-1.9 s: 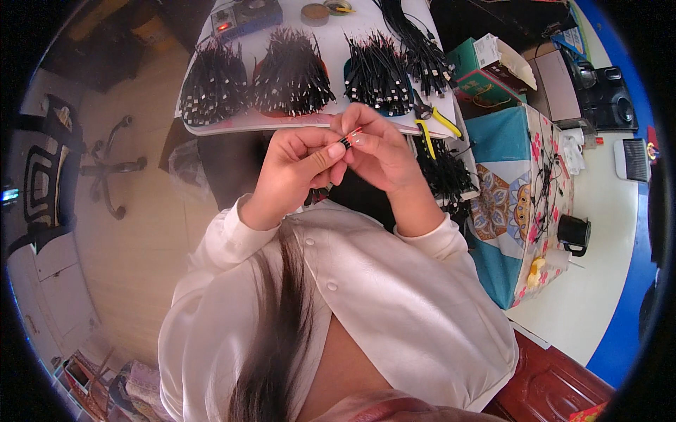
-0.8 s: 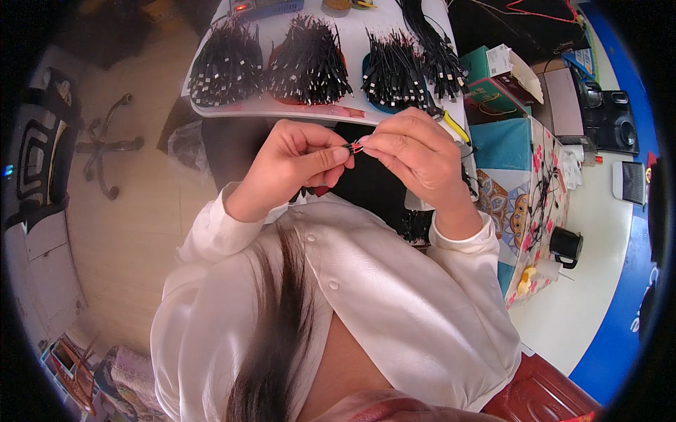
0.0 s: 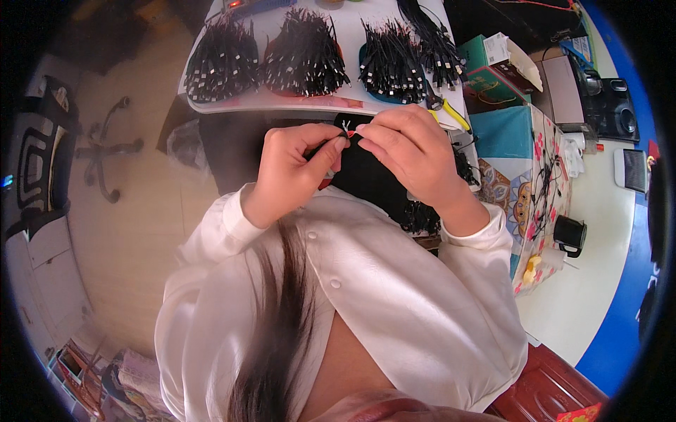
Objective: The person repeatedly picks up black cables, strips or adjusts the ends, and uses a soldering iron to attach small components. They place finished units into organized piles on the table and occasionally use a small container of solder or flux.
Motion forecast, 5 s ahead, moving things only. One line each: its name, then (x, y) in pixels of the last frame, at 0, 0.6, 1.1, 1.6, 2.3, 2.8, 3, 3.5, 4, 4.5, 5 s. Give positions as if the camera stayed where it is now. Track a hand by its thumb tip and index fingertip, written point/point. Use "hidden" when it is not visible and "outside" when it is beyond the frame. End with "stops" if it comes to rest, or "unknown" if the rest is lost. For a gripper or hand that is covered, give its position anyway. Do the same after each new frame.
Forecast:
bunch of black USB cables: (338, 146) (335, 146) (336, 153) (329, 167) (324, 182) (325, 180) (324, 181) (321, 176) (331, 178) (340, 163) outside
left hand: (339, 143)/(343, 145) (335, 143)/(340, 140) (335, 148)/(340, 144) (327, 147)/(336, 146) (326, 146)/(335, 148) (333, 155)/(341, 151) (328, 146)/(336, 146) (331, 147)/(341, 144) (340, 155)/(351, 155) (337, 153)/(346, 149) outside
right hand: (372, 145)/(370, 130) (366, 136)/(365, 125) (356, 145)/(361, 130) (351, 152)/(356, 141) (366, 153)/(359, 140) (366, 158)/(365, 154) (361, 151)/(366, 137) (360, 146)/(358, 136) (362, 159)/(367, 152) (359, 159)/(365, 148) (338, 159)/(332, 152)

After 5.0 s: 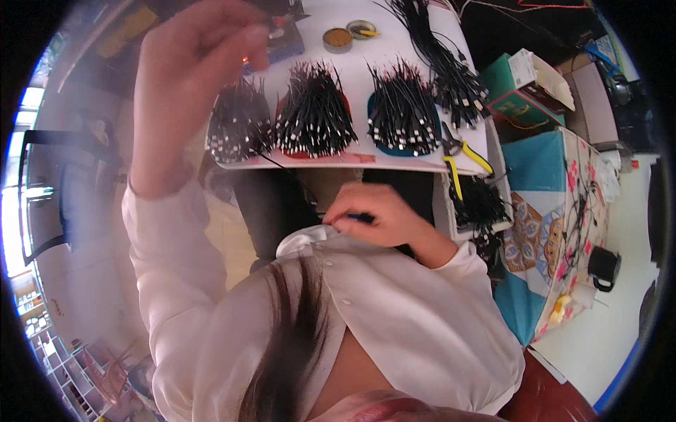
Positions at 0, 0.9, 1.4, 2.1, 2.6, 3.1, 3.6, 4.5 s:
bunch of black USB cables: (251, 53) (313, 34) (316, 32) (306, 21) (250, 37) (252, 37) (255, 37) (449, 209)
left hand: (253, 48)/(259, 38) (315, 36)/(315, 35) (315, 34)/(316, 33) (306, 24)/(308, 19) (253, 39)/(253, 35) (255, 39)/(255, 37) (257, 39)/(257, 36) (478, 242)/(487, 188)
right hand: (341, 224)/(335, 217) (328, 230)/(331, 223) (327, 229)/(332, 223) (331, 223)/(336, 218) (332, 224)/(334, 218) (332, 226)/(336, 218) (333, 224)/(337, 218) (411, 246)/(417, 220)

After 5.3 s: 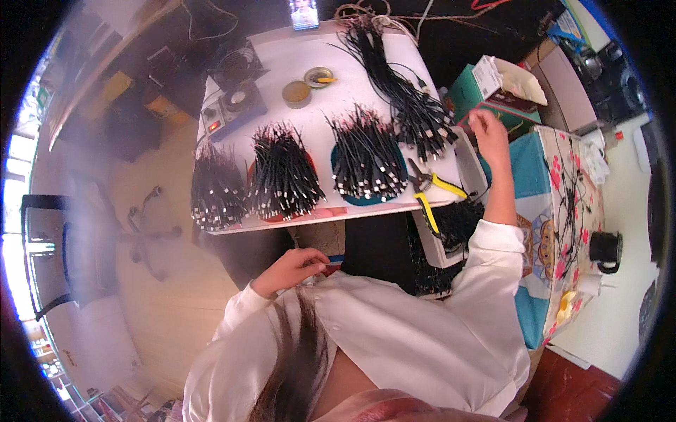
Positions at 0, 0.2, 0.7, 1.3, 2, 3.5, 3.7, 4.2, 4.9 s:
small yellow blade tool: (325, 80) (325, 80) (332, 80) (313, 83) (311, 86) (303, 93) (306, 87) stops
left hand: (325, 268)/(328, 264) (330, 258)/(330, 253) (332, 246)/(335, 244) (339, 243)/(342, 240) (342, 242)/(345, 239) (348, 244)/(350, 239) (348, 244)/(350, 240) stops
right hand: (468, 117)/(470, 116) (378, 78)/(379, 72) (344, 79)/(347, 74) (332, 86)/(332, 82) (328, 90)/(329, 88) (321, 95)/(320, 91) (326, 94)/(327, 91) (331, 95)/(333, 91) (325, 99)/(327, 95)

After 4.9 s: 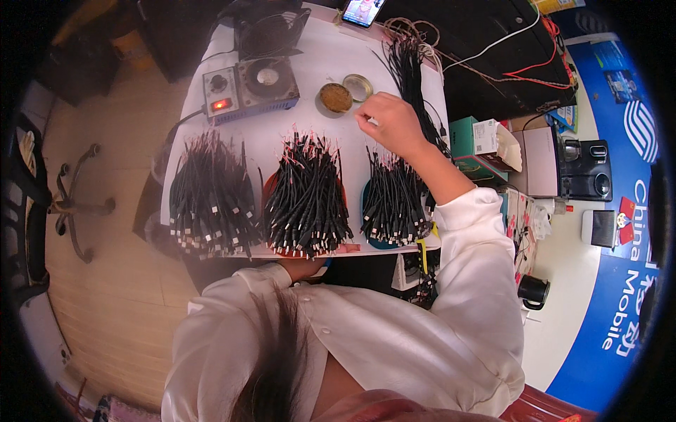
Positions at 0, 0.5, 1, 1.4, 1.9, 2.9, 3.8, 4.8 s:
small yellow blade tool: (357, 102) (355, 103) (356, 109) (373, 115) (357, 99) (371, 93) stops
left hand: (317, 260)/(318, 254) (318, 263)/(319, 256) (317, 264)/(318, 258) (317, 264)/(318, 257) (317, 265)/(318, 258) (244, 252)/(243, 244) (195, 163)/(197, 167) (154, 192)/(164, 201)
right hand: (362, 118)/(366, 115) (364, 111)/(367, 109) (377, 119)/(375, 117) (392, 124)/(394, 123) (367, 98)/(364, 102) (393, 97)/(387, 98) (341, 226)/(338, 226) (265, 227)/(262, 217)

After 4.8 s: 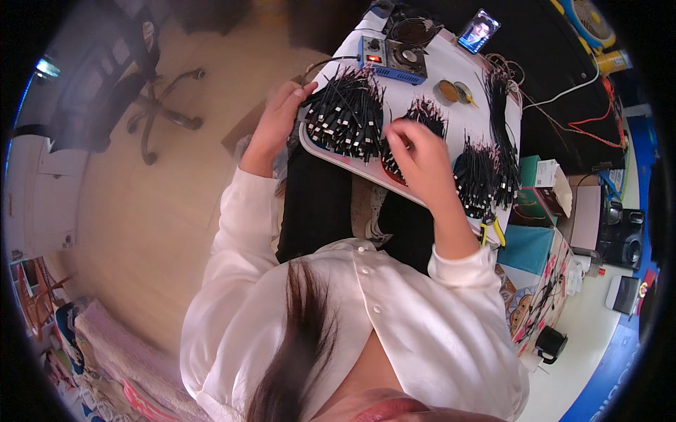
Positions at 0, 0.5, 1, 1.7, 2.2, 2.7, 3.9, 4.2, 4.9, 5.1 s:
bunch of black USB cables: hidden (330, 96) (322, 91) (314, 96) (310, 99) (311, 98) (382, 161) (382, 160) (377, 164) (375, 164)
left hand: (300, 89)/(305, 99) (339, 112)/(338, 116) (317, 93)/(323, 98) (314, 97)/(319, 101) (304, 101)/(313, 103) (309, 102)/(315, 108) (385, 143)/(391, 150) (386, 138)/(392, 146) (382, 138)/(388, 150) (380, 138)/(386, 150)
right hand: (394, 137)/(392, 131) (352, 107)/(363, 113) (349, 107)/(363, 113) (342, 80)/(343, 74) (320, 100)/(321, 91) (443, 150)/(435, 142) (426, 134)/(420, 128) (432, 135)/(428, 130) (426, 138)/(426, 132) (434, 136)/(432, 129)

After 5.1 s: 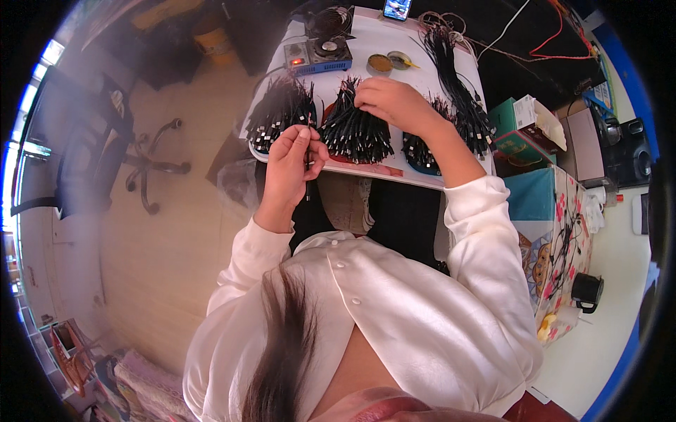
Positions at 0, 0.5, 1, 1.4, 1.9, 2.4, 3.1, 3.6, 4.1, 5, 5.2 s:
bunch of black USB cables: (308, 152) (353, 169) (382, 173) (378, 172) (383, 176) (387, 182) (392, 196) (379, 174) (373, 170) (391, 170) (390, 172)
left hand: (305, 128)/(315, 136) (357, 141)/(366, 151) (382, 163)/(386, 170) (375, 160)/(382, 166) (380, 164)/(391, 173) (385, 167)/(395, 178) (390, 192)/(398, 186) (384, 159)/(395, 163) (376, 149)/(388, 150) (392, 157)/(403, 151) (389, 158)/(400, 152)
right hand: (365, 108)/(360, 103) (367, 192)/(362, 186) (396, 154)/(398, 158) (392, 163)/(400, 165) (404, 158)/(395, 154) (410, 159)/(403, 153) (410, 178)/(392, 160) (441, 121)/(445, 122) (438, 118)/(443, 120) (410, 151)/(410, 145) (410, 152)/(407, 148)

